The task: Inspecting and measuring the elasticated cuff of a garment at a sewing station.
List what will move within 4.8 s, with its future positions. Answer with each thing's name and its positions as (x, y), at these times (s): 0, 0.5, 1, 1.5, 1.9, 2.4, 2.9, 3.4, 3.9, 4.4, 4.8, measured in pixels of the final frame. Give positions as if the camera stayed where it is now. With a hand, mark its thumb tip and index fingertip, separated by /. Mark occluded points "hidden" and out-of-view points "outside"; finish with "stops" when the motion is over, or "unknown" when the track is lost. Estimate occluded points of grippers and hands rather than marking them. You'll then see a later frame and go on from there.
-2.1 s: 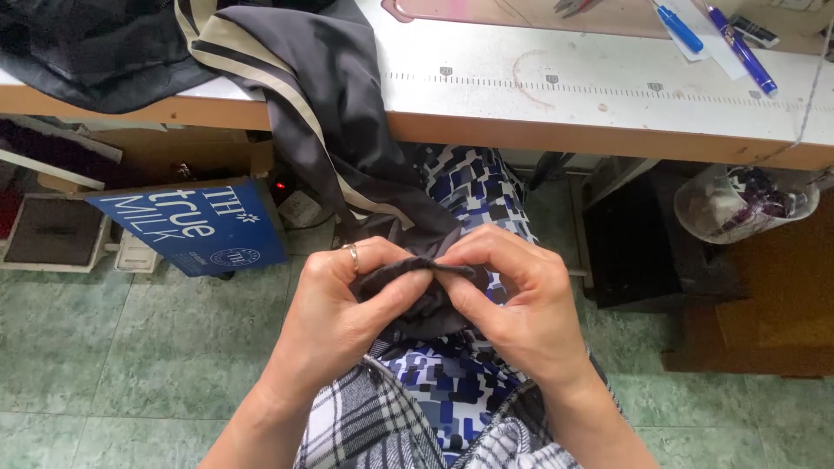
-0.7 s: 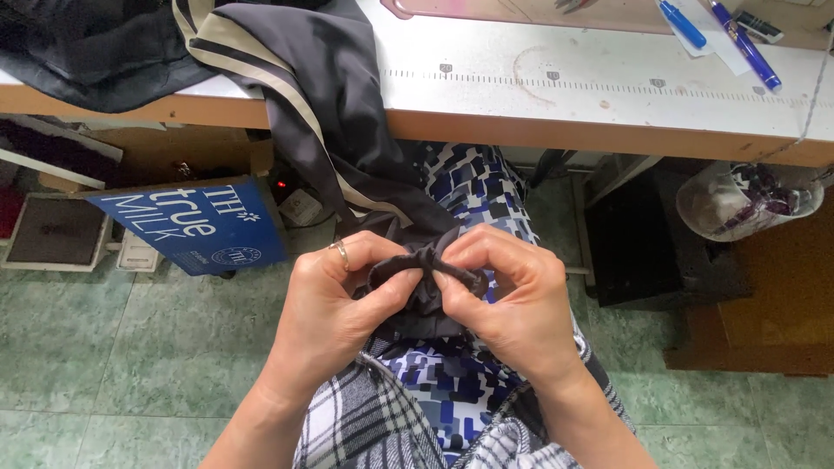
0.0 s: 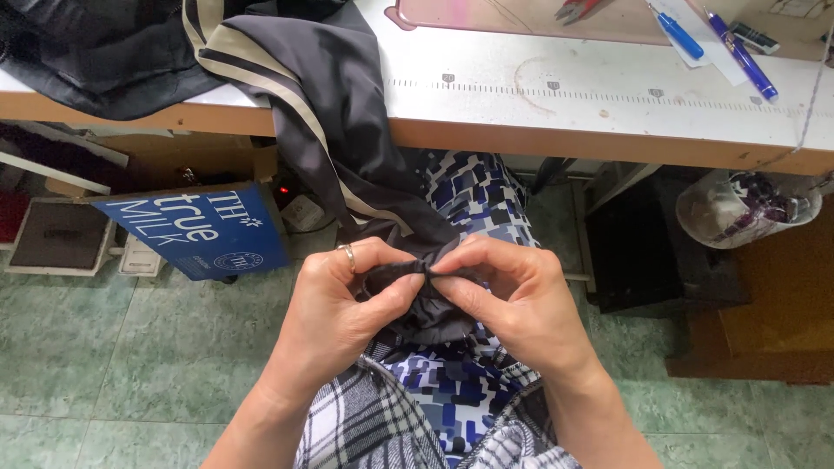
left hand: (418, 277)/(420, 278) (421, 280)/(422, 284) (429, 282)/(426, 289) (425, 281)/(428, 288) (418, 283)/(431, 288) (428, 281)/(418, 286) (417, 273)/(422, 280) (423, 289)/(410, 298) (424, 281)/(415, 295) (420, 288)/(414, 293) (420, 282)/(426, 289)

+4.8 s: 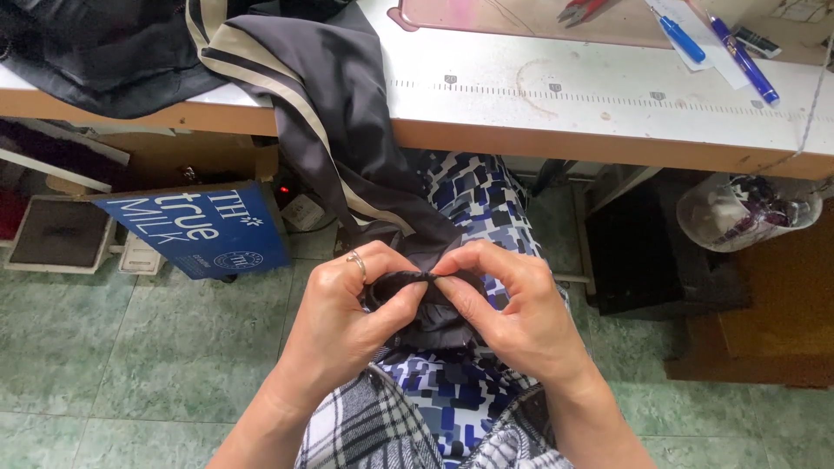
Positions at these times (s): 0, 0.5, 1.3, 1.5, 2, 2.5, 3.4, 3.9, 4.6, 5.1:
left hand: (419, 283)/(425, 290) (419, 293)/(418, 291) (417, 283)/(411, 283) (417, 284)/(412, 284) (426, 287)/(425, 287) (420, 288)/(422, 290) (419, 291)/(417, 303) (413, 289)/(410, 297) (432, 278)/(424, 283) (430, 270)/(422, 273)
right hand: (441, 281)/(439, 277) (439, 284)/(437, 279) (441, 284)/(444, 286) (447, 284)/(451, 289) (452, 278)/(455, 289) (440, 289)/(444, 286) (440, 288)/(440, 288) (457, 284)/(447, 281) (460, 282)/(438, 274) (467, 289)/(437, 278)

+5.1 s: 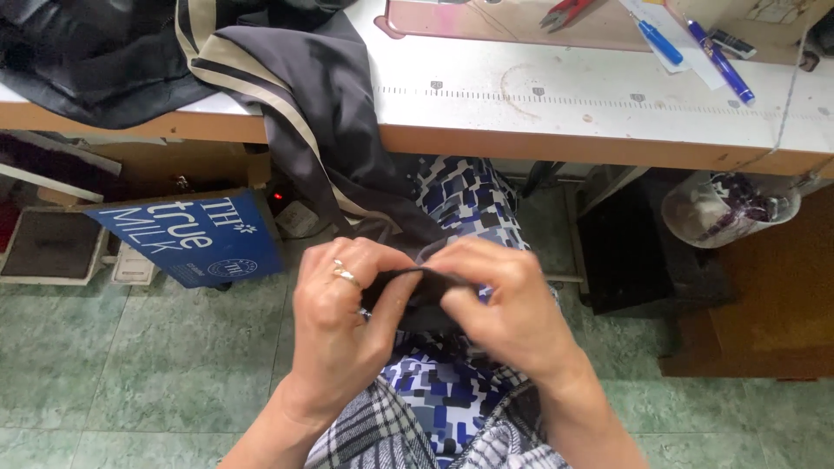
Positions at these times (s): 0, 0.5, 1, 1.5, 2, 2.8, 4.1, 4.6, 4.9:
dark grey jacket with beige sleeve stripes: (326, 111) (300, 48) outside outside outside outside outside outside outside
left hand: (415, 270)/(408, 273) (435, 129)/(426, 143) (456, 49)/(439, 62) (507, 8)/(493, 39) outside outside outside outside outside
right hand: (453, 288)/(424, 278) (545, 199)/(507, 164) (589, 104)/(537, 62) outside outside outside outside outside outside

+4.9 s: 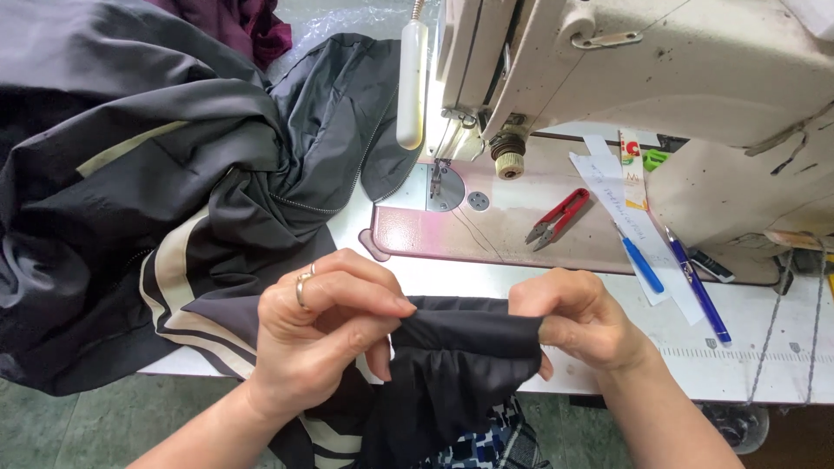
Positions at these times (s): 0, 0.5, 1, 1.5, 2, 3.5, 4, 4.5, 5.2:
dark grey jacket with beige sleeve stripes: (248, 280) (253, 296) (270, 302) (295, 336) (287, 337) hidden hidden (475, 327) (274, 298)
long yellow ruler: outside outside outside outside outside outside outside outside (772, 445)
left hand: (397, 312)/(403, 316) (448, 367)/(436, 357) (432, 381)/(459, 396) (487, 387)/(521, 383) (525, 370)/(514, 392) unknown
right hand: (535, 328)/(520, 343) (504, 330)/(495, 349) (544, 357)/(522, 359) (606, 424)/(550, 440) (578, 399)/(552, 416) outside outside outside outside/(763, 452)

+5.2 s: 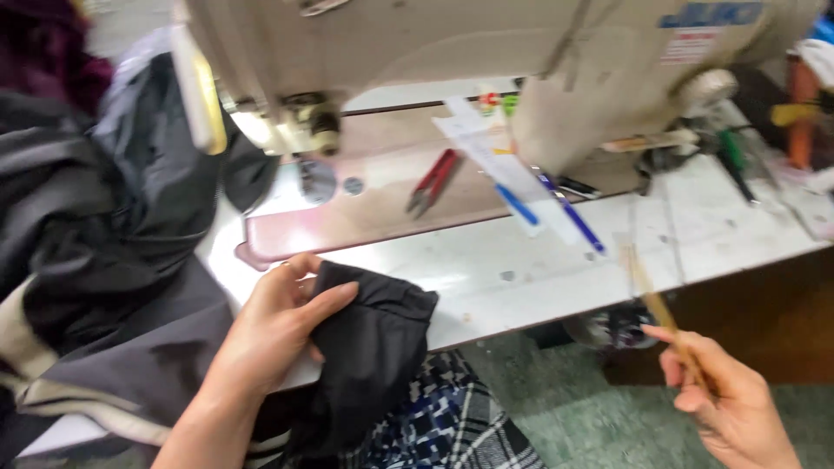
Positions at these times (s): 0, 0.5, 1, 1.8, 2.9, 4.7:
dark grey jacket with beige sleeve stripes: (130, 332) (114, 359) (109, 341) (119, 332) (112, 331) hidden
long yellow ruler: (667, 326) (506, 327) (448, 299) (467, 260) (418, 254) (742, 287)
left hand: (354, 286)/(333, 285) (301, 281)/(303, 280) (301, 295)/(321, 286) (292, 293)/(309, 276) (290, 293)/(306, 277) unknown
right hand: (685, 398)/(657, 333) (478, 350)/(450, 290) (464, 340)/(434, 284) (402, 295)/(364, 268) (391, 302)/(385, 301) (692, 108)/(690, 100)

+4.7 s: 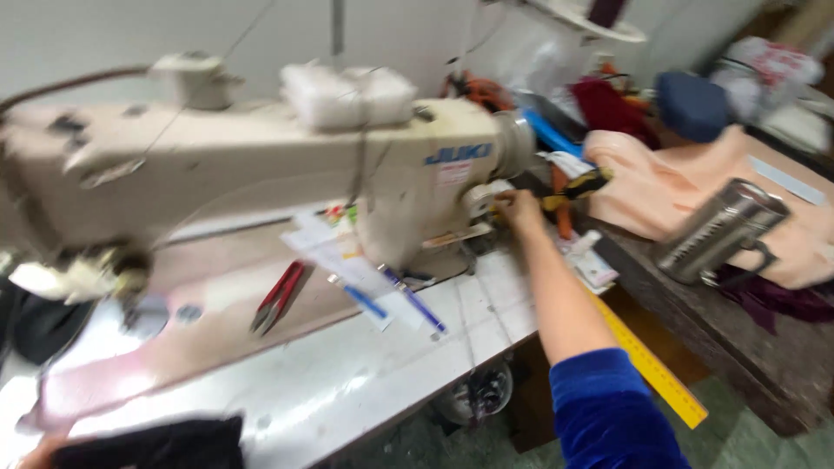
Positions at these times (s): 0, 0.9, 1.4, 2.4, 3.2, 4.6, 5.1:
right hand: (496, 203)/(494, 198) (200, 389)/(191, 401) (140, 448)/(115, 458) (162, 416)/(181, 417) (61, 410)/(48, 400) outside/(52, 436) outside/(61, 447)

